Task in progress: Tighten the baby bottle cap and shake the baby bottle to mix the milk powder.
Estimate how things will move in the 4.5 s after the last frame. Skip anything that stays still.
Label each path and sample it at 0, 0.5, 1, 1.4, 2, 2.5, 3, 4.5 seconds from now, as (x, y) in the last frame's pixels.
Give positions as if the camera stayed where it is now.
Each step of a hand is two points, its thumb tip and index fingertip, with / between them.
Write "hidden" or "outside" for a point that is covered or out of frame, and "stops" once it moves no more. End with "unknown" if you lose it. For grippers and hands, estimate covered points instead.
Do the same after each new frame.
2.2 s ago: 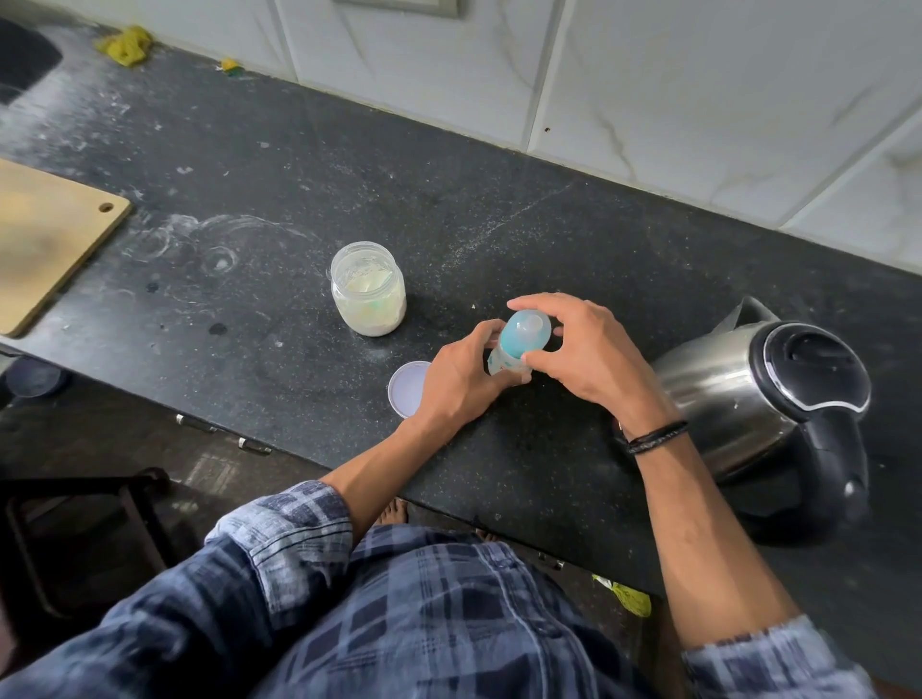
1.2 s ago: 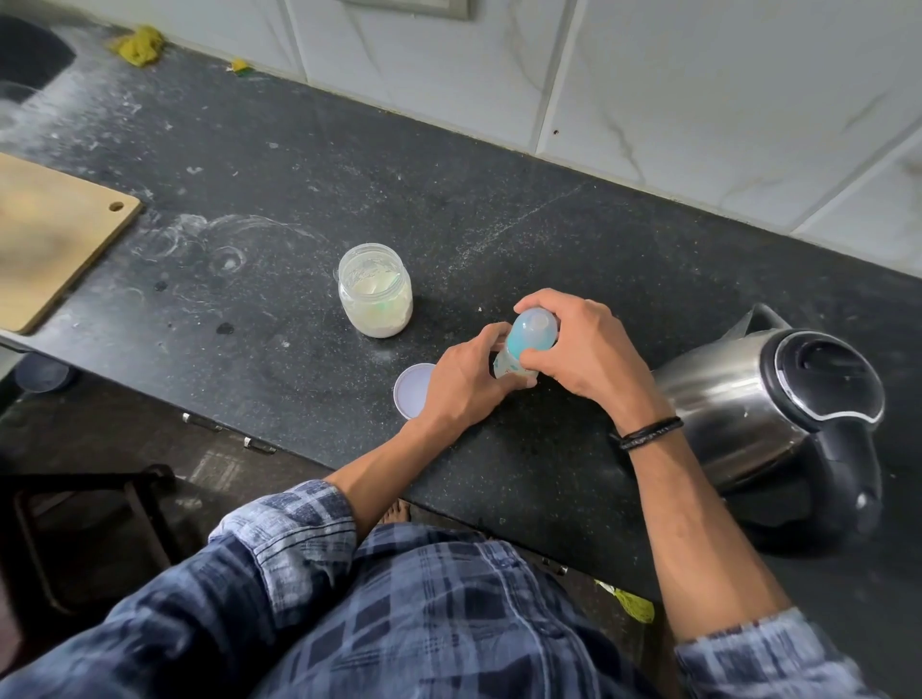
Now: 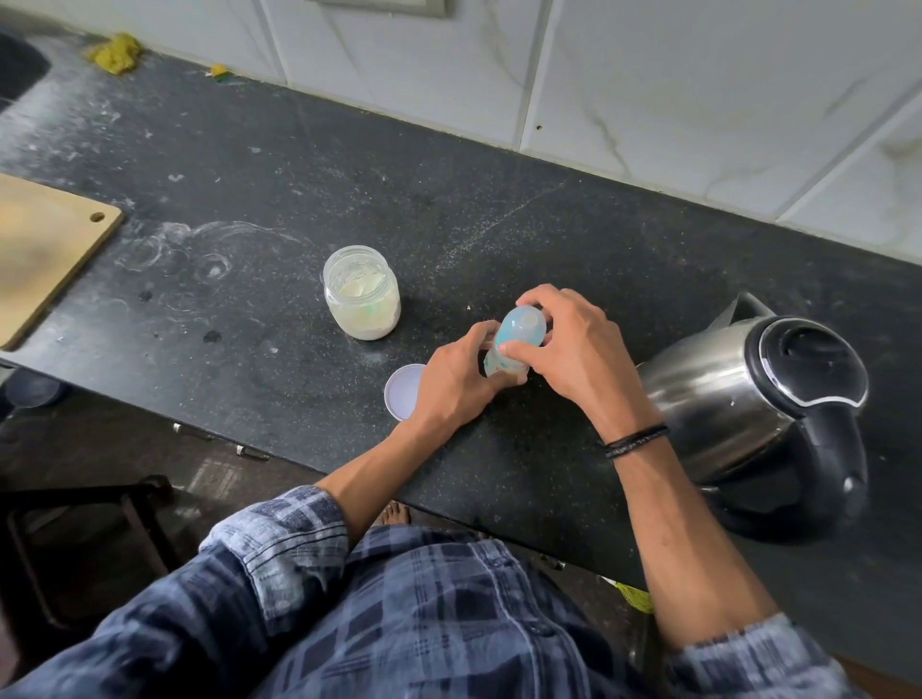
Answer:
right hand: (504, 346)/(521, 307) (516, 351)/(516, 299) (513, 350)/(518, 295) (501, 350)/(522, 283) (503, 348)/(524, 297) (504, 343)/(530, 288) (509, 346)/(537, 299) (501, 360)/(521, 306)

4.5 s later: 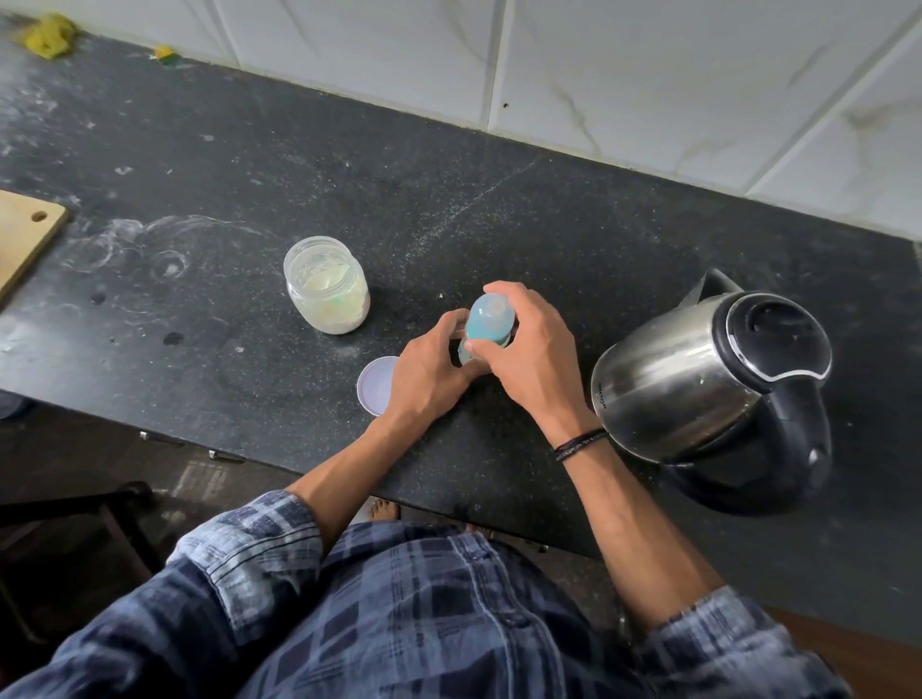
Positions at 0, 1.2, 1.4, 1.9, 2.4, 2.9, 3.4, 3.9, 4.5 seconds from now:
left hand: (488, 356)/(468, 314) (479, 352)/(466, 317) (481, 348)/(467, 317) (476, 351)/(464, 317) (485, 348)/(467, 319) (481, 347)/(469, 316) (488, 346)/(476, 325) (489, 354)/(480, 318) (430, 357)/(453, 314)
right hand: (473, 348)/(490, 292) (473, 349)/(487, 291) (465, 347)/(490, 292) (471, 346)/(486, 283) (464, 339)/(495, 285) (472, 348)/(494, 281) (474, 346)/(492, 290) (470, 344)/(500, 275) (466, 350)/(494, 279)

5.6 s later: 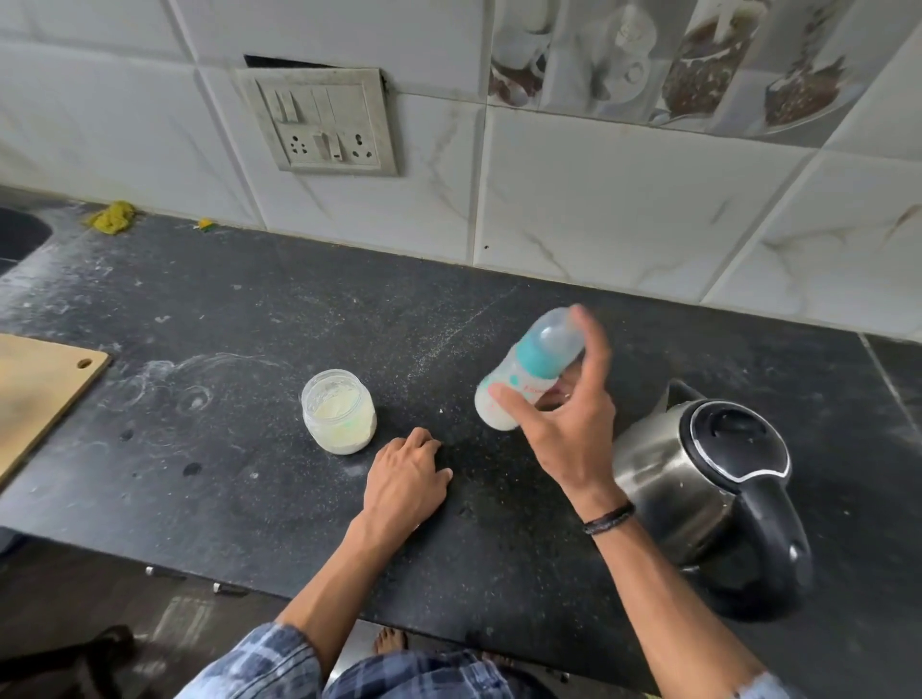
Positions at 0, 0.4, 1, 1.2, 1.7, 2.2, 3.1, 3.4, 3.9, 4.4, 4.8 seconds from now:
baby bottle with teal collar and clear cap: (529, 369) (563, 367) (578, 361) (539, 373) (545, 375) (583, 366) (581, 371) (582, 371) (550, 378) (544, 367) (545, 376)
left hand: (450, 462)/(437, 434) (441, 459)/(438, 434) (436, 462)/(437, 438) (434, 461)/(437, 436) (429, 462)/(435, 444) (429, 464)/(436, 442) stops
right hand: (500, 386)/(591, 309) (521, 384)/(624, 322) (531, 379)/(641, 324) (506, 391)/(589, 321) (510, 390)/(602, 326) (533, 383)/(649, 338) (530, 387)/(642, 338) (532, 387)/(642, 341) (517, 388)/(615, 331) (511, 377)/(608, 317) (513, 388)/(603, 329)

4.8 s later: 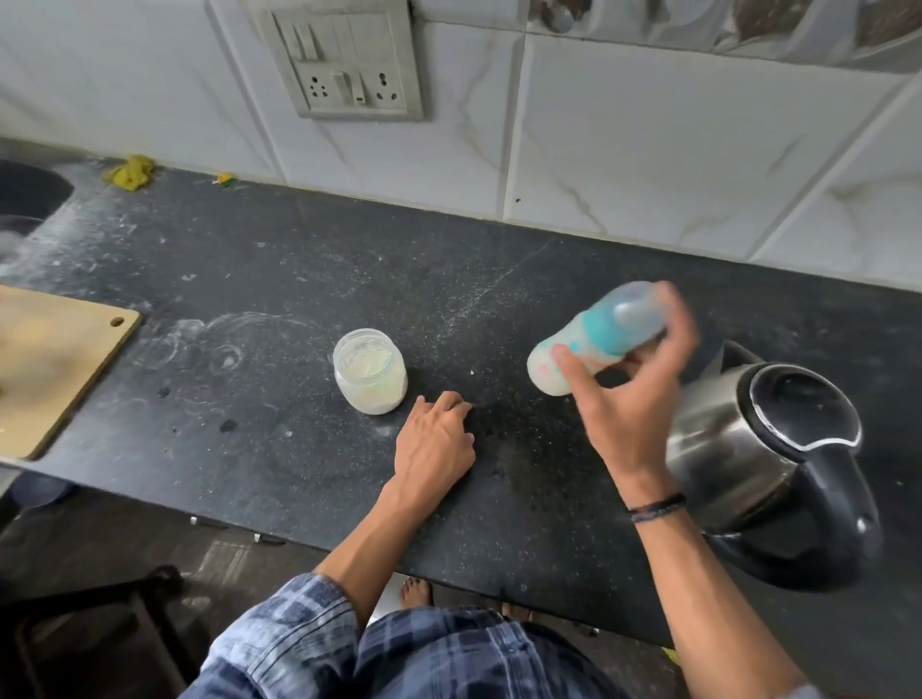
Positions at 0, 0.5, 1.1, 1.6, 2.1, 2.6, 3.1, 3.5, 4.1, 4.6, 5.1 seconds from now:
baby bottle with teal collar and clear cap: (595, 337) (605, 333) (612, 325) (665, 331) (597, 348) (564, 399) (571, 377) (604, 327) (607, 324) (653, 311) (636, 322)
right hand: (560, 349)/(664, 286) (565, 341)/(679, 283) (570, 337)/(690, 279) (599, 340)/(745, 307) (556, 360)/(654, 300) (539, 421)/(578, 356) (542, 397)/(598, 332) (569, 354)/(682, 268) (576, 339)/(695, 261) (588, 330)/(731, 270) (582, 343)/(719, 280)

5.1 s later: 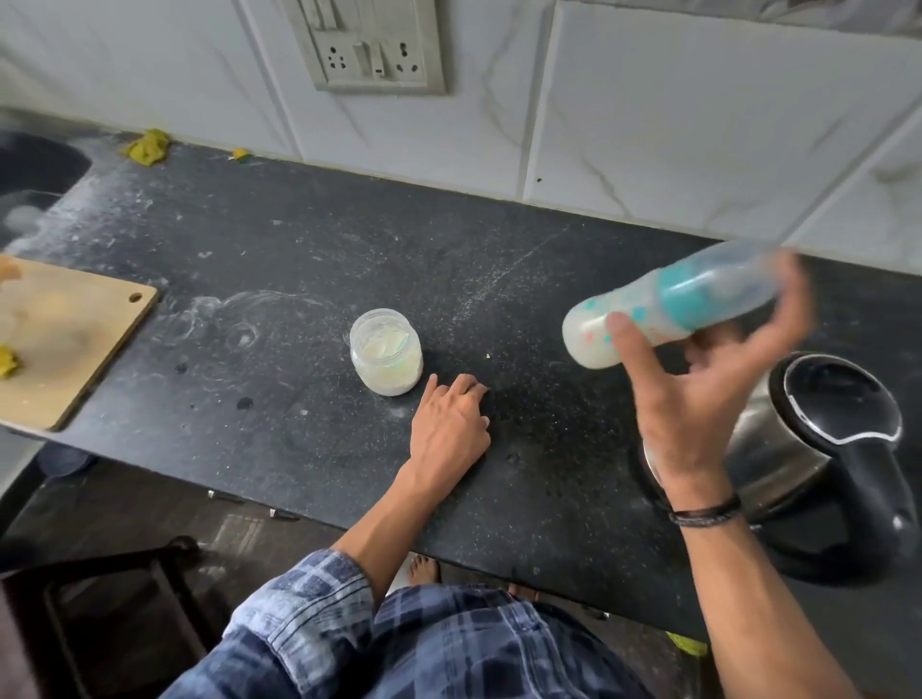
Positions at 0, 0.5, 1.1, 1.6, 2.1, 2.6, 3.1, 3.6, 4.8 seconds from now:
baby bottle with teal collar and clear cap: (666, 303) (637, 292) (619, 294) (686, 271) (677, 269) (622, 296) (697, 287) (625, 314) (595, 330)
right hand: (608, 324)/(758, 260) (604, 301)/(733, 234) (584, 313)/(697, 240) (624, 280)/(790, 220) (628, 282)/(780, 215) (591, 304)/(711, 228) (634, 305)/(795, 258) (598, 324)/(708, 261) (570, 337)/(663, 266)

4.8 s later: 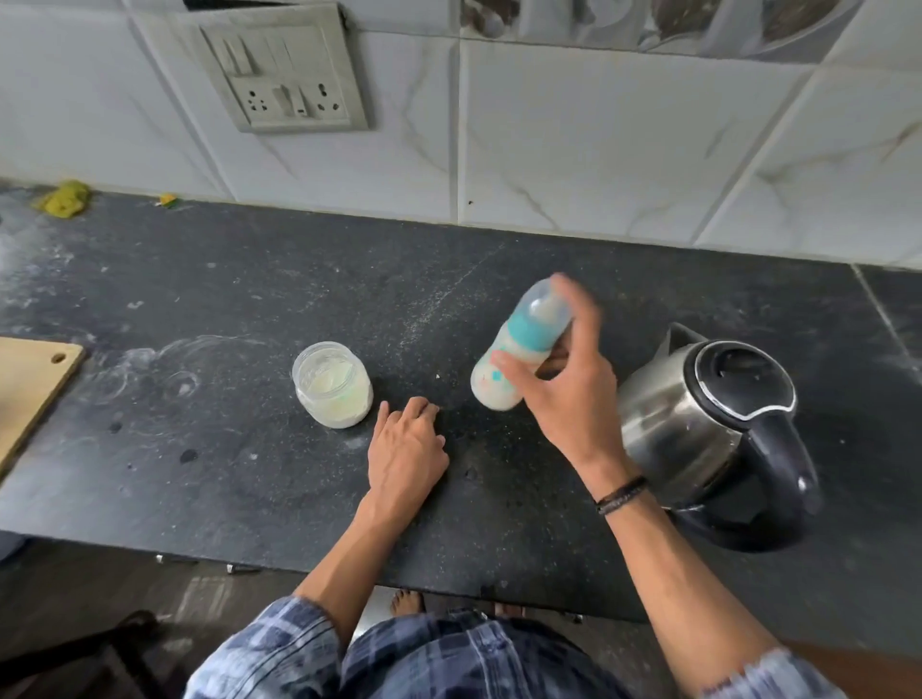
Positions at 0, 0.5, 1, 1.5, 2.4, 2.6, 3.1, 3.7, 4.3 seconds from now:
baby bottle with teal collar and clear cap: (521, 344) (583, 311) (535, 332) (581, 315) (591, 320) (536, 344) (511, 399) (589, 316) (542, 341)
right hand: (500, 353)/(572, 280) (543, 328)/(660, 274) (513, 340)/(587, 273) (533, 333)/(646, 276) (541, 338)/(651, 292) (512, 357)/(582, 296) (495, 419)/(518, 358) (536, 338)/(641, 290) (505, 364)/(595, 297)

